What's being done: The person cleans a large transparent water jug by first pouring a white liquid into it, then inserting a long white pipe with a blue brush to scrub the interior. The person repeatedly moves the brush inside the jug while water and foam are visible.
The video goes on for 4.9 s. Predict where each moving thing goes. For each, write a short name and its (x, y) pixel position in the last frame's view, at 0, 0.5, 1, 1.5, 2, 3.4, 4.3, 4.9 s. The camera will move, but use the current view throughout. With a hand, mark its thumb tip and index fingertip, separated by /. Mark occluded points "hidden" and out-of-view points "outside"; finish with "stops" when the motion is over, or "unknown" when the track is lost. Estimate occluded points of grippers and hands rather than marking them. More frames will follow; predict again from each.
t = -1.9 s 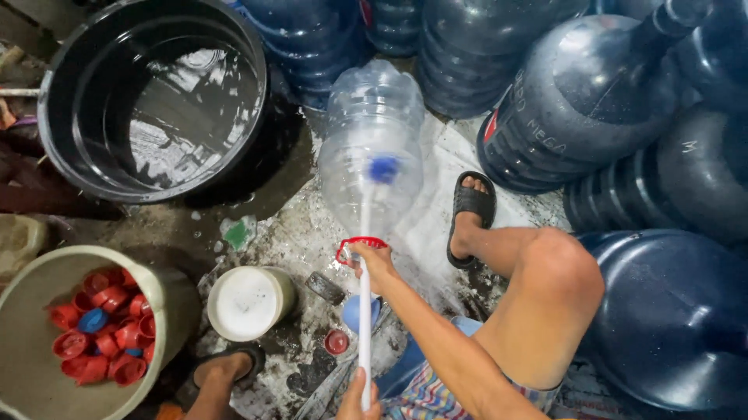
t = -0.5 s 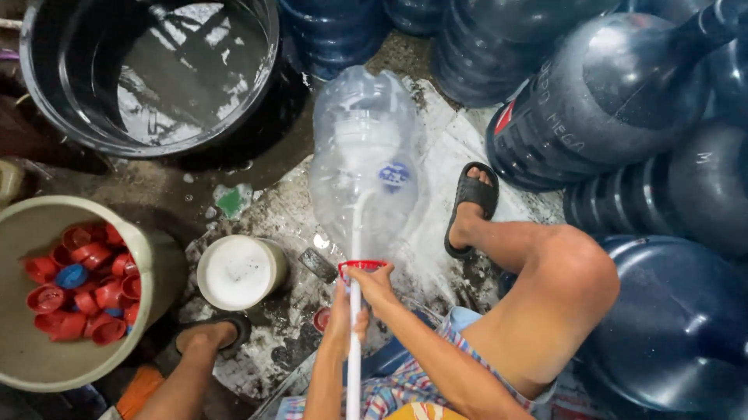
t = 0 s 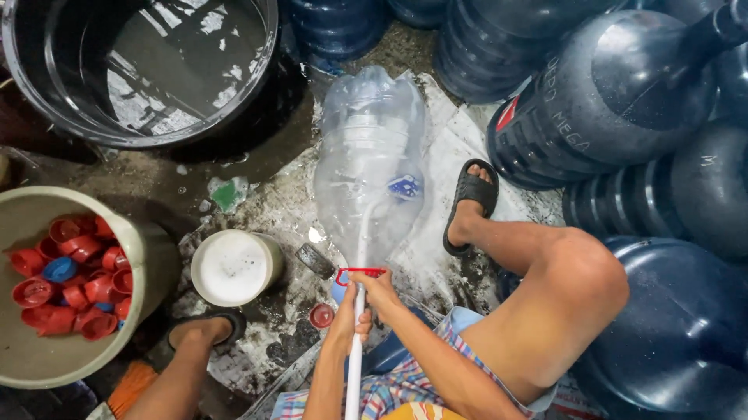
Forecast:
clear plastic water jug with red handle: (370, 163) (367, 169) (366, 169) (365, 167) (365, 169) (370, 154) (372, 145) (370, 128)
left hand: (351, 279)/(370, 302) (354, 287)/(367, 306) (356, 285)/(368, 303) (365, 285)/(366, 301) (364, 288)/(365, 302) (370, 323)/(369, 325) (361, 325)/(360, 329) (370, 334)/(359, 339)
right hand: (350, 274)/(372, 271) (372, 214)/(418, 183) (386, 215)/(415, 184) (377, 215)/(417, 188) (397, 215)/(419, 195) (349, 262)/(350, 264) (345, 252)/(347, 252) (337, 230)/(379, 227)

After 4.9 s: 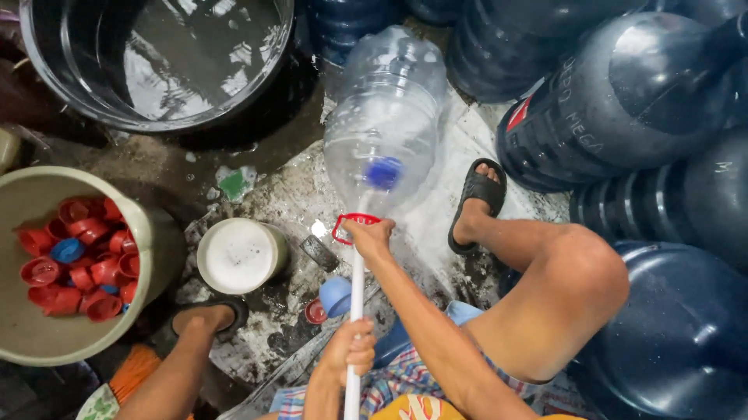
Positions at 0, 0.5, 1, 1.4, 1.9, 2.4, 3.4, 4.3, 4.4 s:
clear plastic water jug with red handle: (383, 123) (365, 129) (370, 140) (385, 135) (393, 130) (396, 135) (378, 144) (393, 143) (387, 139)
long white pipe with blue brush: (356, 301) (374, 289) (362, 281) (365, 285) (374, 274) (364, 260) (360, 260) (372, 254) (372, 253)
left hand: (374, 328)/(363, 332) (382, 315)/(375, 317) (370, 300)/(362, 308) (376, 304)/(371, 306) (370, 314)/(370, 327) (370, 295)/(368, 298) (369, 286)/(371, 279) (366, 283)/(365, 305) (360, 294)/(363, 320)
right hand: (345, 222)/(387, 222) (369, 231)/(393, 236) (354, 247)/(333, 255) (362, 237)/(351, 246) (373, 231)/(364, 236) (367, 235)/(361, 241) (356, 247)/(350, 255) (362, 244)/(351, 255) (363, 242)/(353, 249)

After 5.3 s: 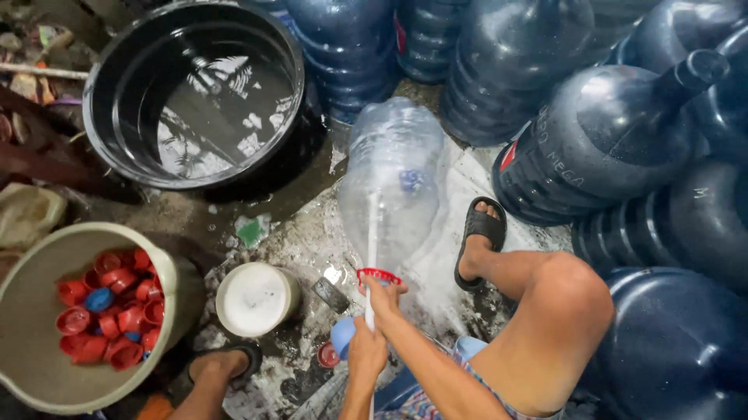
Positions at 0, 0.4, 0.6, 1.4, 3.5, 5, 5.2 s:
clear plastic water jug with red handle: (392, 184) (397, 174) (394, 168) (395, 160) (377, 238) (390, 234) (374, 239)
long white pipe with blue brush: (370, 297) (392, 293) (381, 294) (373, 307) (396, 130) (393, 131) (440, 116)
left hand: (375, 322)/(370, 328) (390, 332)/(393, 333) (388, 328)/(388, 332) (364, 344)/(366, 375) unknown
right hand: (362, 274)/(393, 280) (385, 257)/(408, 263) (375, 252)/(405, 254) (366, 245)/(397, 246) (374, 135)/(394, 153) (352, 115)/(388, 145) (408, 109)/(420, 143)

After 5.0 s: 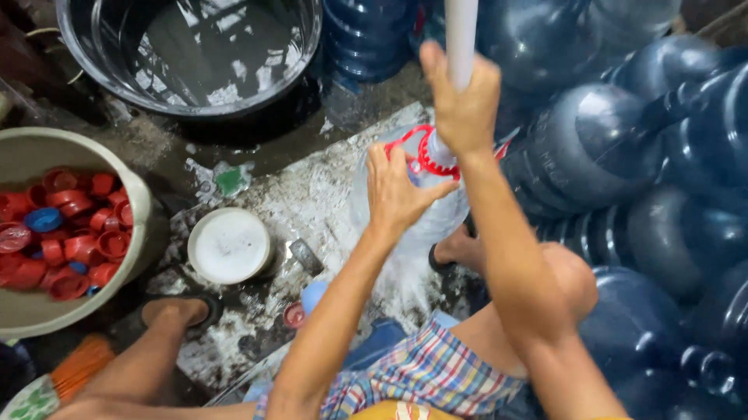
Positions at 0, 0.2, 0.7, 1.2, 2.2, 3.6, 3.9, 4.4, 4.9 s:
clear plastic water jug with red handle: (415, 187) (401, 187) (409, 200) (412, 197) (405, 201) (372, 202) stops
long white pipe with blue brush: (459, 76) (494, 78) (487, 107) (433, 92) (477, 91) (522, 111) (539, 116) (534, 111) (510, 84)
left hand: (452, 186)/(411, 162) (469, 202)/(424, 167) (460, 195)/(457, 122) (456, 181)/(444, 142) (476, 187)/(451, 140) (478, 198)/(463, 154) (484, 181)/(453, 153) (482, 197)/(465, 163) (480, 195)/(463, 153)
right hand: (425, 49)/(447, 91) (466, 64)/(466, 102) (450, 91)/(460, 127) (396, 85)/(419, 111) (447, 69)/(458, 103) (500, 107)/(502, 132) (533, 82)/(511, 131) (516, 97)/(509, 129) (484, 73)/(495, 109)

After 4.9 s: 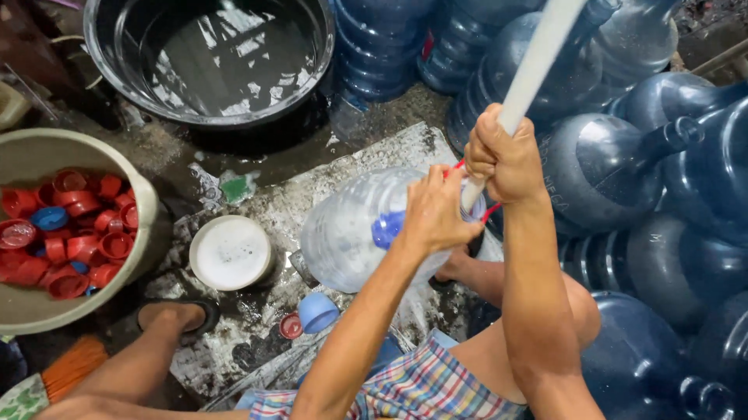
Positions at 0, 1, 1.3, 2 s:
clear plastic water jug with red handle: (376, 228) (359, 215) (362, 215) (357, 208)
long white pipe with blue brush: (510, 119) (533, 133) (538, 150) (522, 146)
left hand: (479, 222)/(463, 180) (476, 208)/(452, 177) (483, 211)/(459, 181) (470, 190)/(445, 163)
right hand: (485, 108)/(495, 142) (517, 111)/(521, 150) (517, 158)/(530, 162) (506, 128)/(496, 163)

